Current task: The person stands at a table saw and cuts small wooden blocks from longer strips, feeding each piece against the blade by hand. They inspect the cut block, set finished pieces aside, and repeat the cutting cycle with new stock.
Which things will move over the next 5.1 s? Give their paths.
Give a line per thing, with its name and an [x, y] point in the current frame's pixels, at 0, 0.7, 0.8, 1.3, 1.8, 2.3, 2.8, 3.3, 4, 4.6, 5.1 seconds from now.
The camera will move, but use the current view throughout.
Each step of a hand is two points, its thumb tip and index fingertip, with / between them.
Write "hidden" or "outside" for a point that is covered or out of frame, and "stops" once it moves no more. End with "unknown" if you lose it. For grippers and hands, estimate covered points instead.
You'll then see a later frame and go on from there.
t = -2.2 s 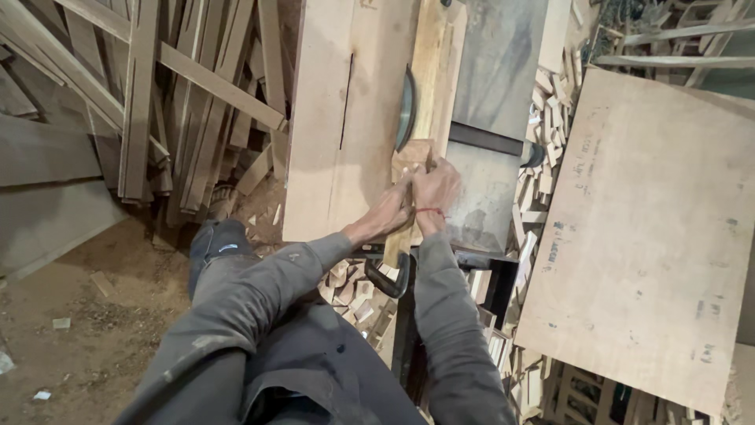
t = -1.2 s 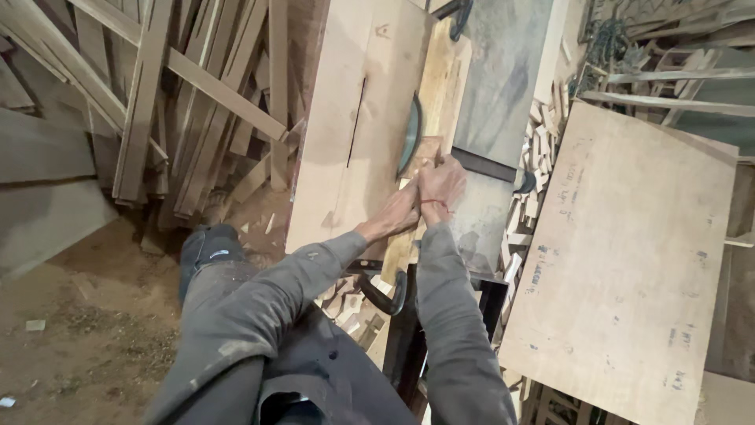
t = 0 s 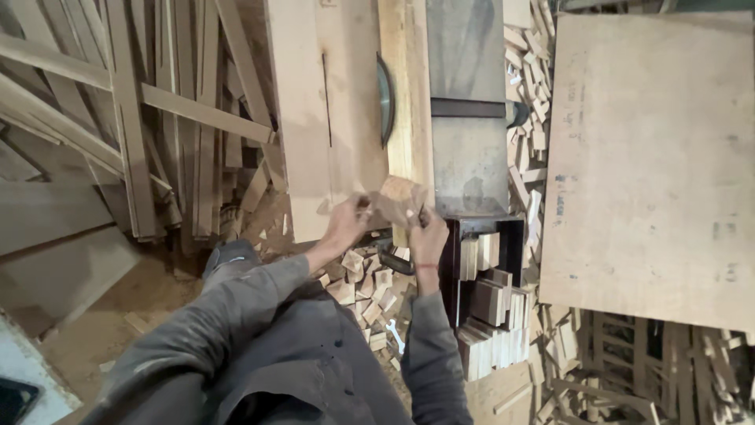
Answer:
brown square wooden block: [400, 198] [401, 174] [403, 170] [406, 142] [405, 132] [406, 126] [405, 121] [409, 101] [345, 200] hidden hidden
left hand: [375, 203]/[372, 191] [409, 214]/[405, 175] [409, 213]/[406, 176] [417, 188]/[406, 145] [420, 166]/[412, 132] [423, 173]/[411, 130] [429, 163]/[414, 123] [420, 166]/[418, 138] [311, 208]/[320, 185] [393, 333]/[396, 314] [343, 292]/[347, 282]
right hand: [410, 213]/[414, 209] [412, 179]/[422, 180] [413, 175]/[422, 176] [415, 147]/[426, 148] [415, 133]/[426, 135] [415, 127]/[426, 128] [413, 120]/[424, 122] [410, 99]/[422, 98] [387, 278]/[389, 264] [472, 288]/[479, 282] [478, 244]/[484, 263]

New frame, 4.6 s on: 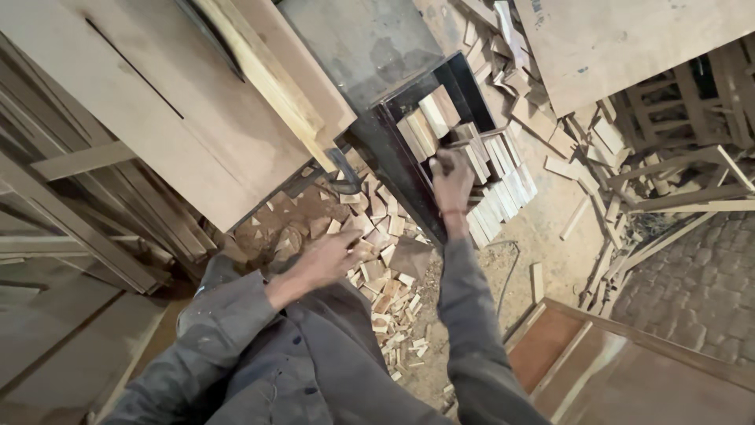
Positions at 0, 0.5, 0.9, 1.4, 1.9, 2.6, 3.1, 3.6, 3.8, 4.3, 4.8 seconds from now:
square wooden block with pale edges: [418, 133] [420, 135] [441, 121] [397, 187] [312, 186] [269, 88] [260, 71] [246, 52] [240, 45] [228, 31] [220, 13]
left hand: [364, 253]/[362, 233] [298, 243]/[300, 231] [308, 236]/[306, 220] [337, 187]/[342, 183] [293, 198]/[304, 183] [291, 123]/[264, 83] [286, 107]/[252, 64] [266, 83]/[238, 40] [270, 79]/[248, 44] [281, 91]/[252, 45] [280, 86]/[259, 52]
right hand: [432, 159]/[437, 149] [415, 109]/[441, 123] [446, 104]/[442, 116] [426, 193]/[401, 157] [334, 193]/[330, 166] [288, 87]/[303, 79] [283, 74]/[298, 68] [269, 51]/[283, 47] [264, 43]/[277, 38] [252, 27]/[266, 22] [236, 5]/[247, 2]

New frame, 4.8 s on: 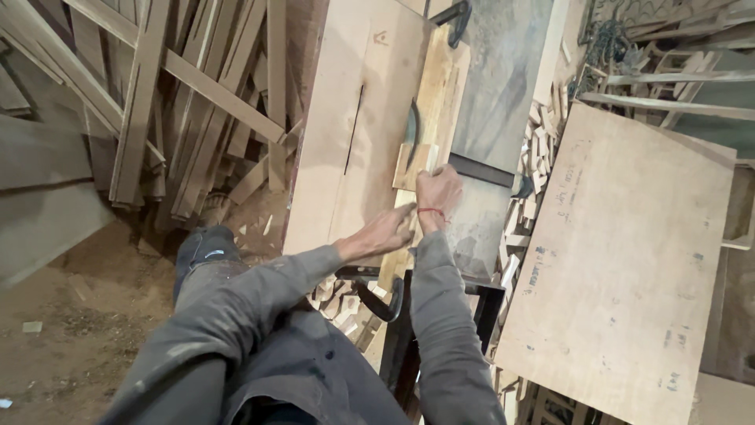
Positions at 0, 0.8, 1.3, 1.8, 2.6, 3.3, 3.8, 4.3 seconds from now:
square wooden block with pale edges: [416, 166] [455, 142] [358, 262] [353, 244] [336, 252] [398, 236] [400, 227] [409, 201]
thin wooden offcut strip: hidden [376, 205] [376, 205] [391, 153] hidden hidden hidden hidden
left hand: [410, 233]/[414, 201] [334, 232]/[343, 208] [335, 259]/[341, 249] [328, 238]/[339, 227] [318, 257]/[325, 247] [388, 259]/[400, 225] [391, 265]/[398, 226] [402, 234]/[408, 201]
right hand: [427, 171]/[433, 175] [455, 142]/[471, 147] [378, 294]/[389, 272] [389, 317]/[398, 303] [382, 312]/[388, 299] [407, 242]/[410, 244] [409, 234]/[415, 236] [419, 206]/[425, 210]

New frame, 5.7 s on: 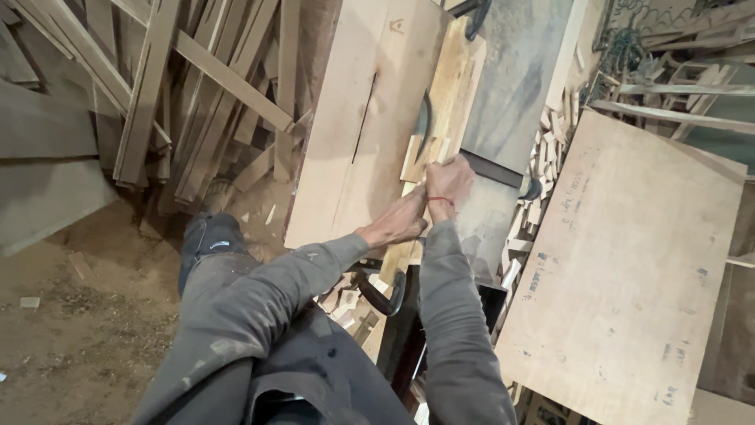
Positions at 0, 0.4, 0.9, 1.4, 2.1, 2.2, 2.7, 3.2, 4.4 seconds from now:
square wooden block with pale edges: [426, 159] [437, 143] [433, 196] [356, 234] [365, 274] [367, 279] [408, 214] [410, 207] [422, 176]
left hand: [420, 219]/[434, 176] [420, 235]/[431, 203] [348, 232]/[360, 198] [338, 229]/[337, 225] [350, 272]/[352, 264] [355, 271]/[358, 264] [392, 248]/[405, 221] [403, 252]/[408, 210] [418, 221]/[424, 178]
right hand: [435, 164]/[442, 167] [439, 145]/[447, 149] [449, 203]/[451, 207] [399, 304]/[408, 287] [396, 303]/[407, 291] [388, 298]/[396, 283] [414, 223]/[424, 217] [413, 216]/[423, 222] [429, 178]/[440, 180]

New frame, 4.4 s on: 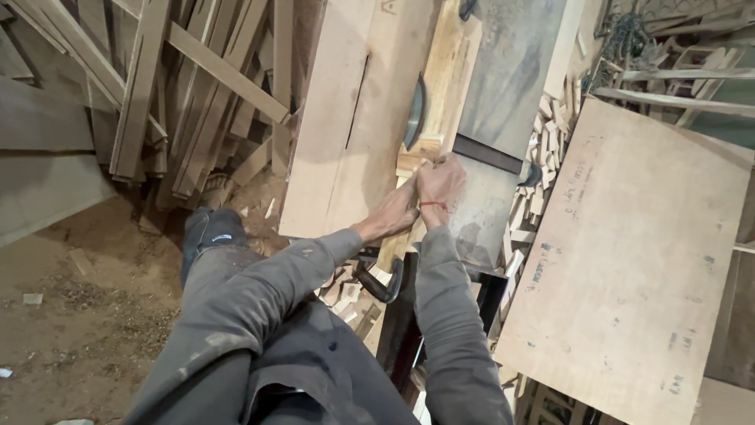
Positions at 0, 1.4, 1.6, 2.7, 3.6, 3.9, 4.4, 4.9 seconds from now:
square wooden block with pale edges: [419, 159] [373, 245] [385, 170] [400, 210] [410, 178] [415, 169] [417, 163] [420, 156]
left hand: [415, 205]/[420, 161] [357, 242]/[359, 229] [364, 167]/[378, 153] [389, 236]/[405, 203] [403, 221]/[411, 191] [416, 215]/[419, 173] [412, 223]/[423, 171] [420, 212]/[427, 166]
right hand: [426, 161]/[437, 163] [392, 266]/[402, 250] [381, 284]/[389, 269] [410, 210]/[415, 210] [416, 182]/[426, 187] [417, 172]/[431, 177] [427, 169]/[434, 170] [431, 161]/[438, 162]

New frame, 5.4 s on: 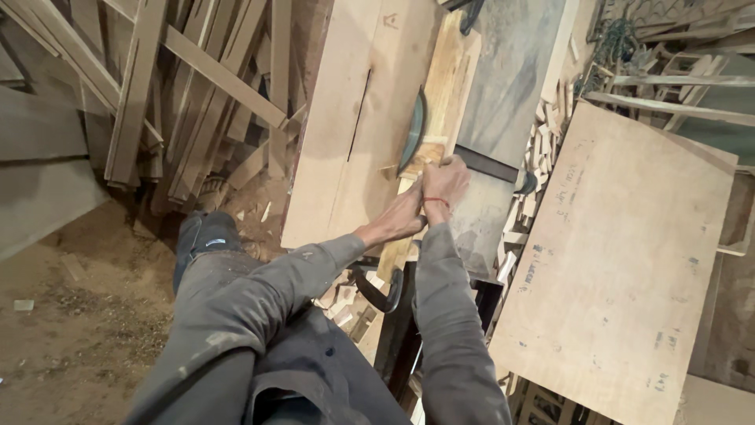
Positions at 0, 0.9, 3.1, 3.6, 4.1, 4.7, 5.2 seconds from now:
square wooden block with pale edges: [423, 158] [372, 258] hidden hidden [364, 293] [367, 317] [370, 312]
left hand: [431, 213]/[434, 164] [368, 259]/[367, 246] [325, 286]/[326, 281] unknown
right hand: [434, 161]/[442, 161] [388, 284]/[396, 272] [427, 271]/[437, 277] unknown

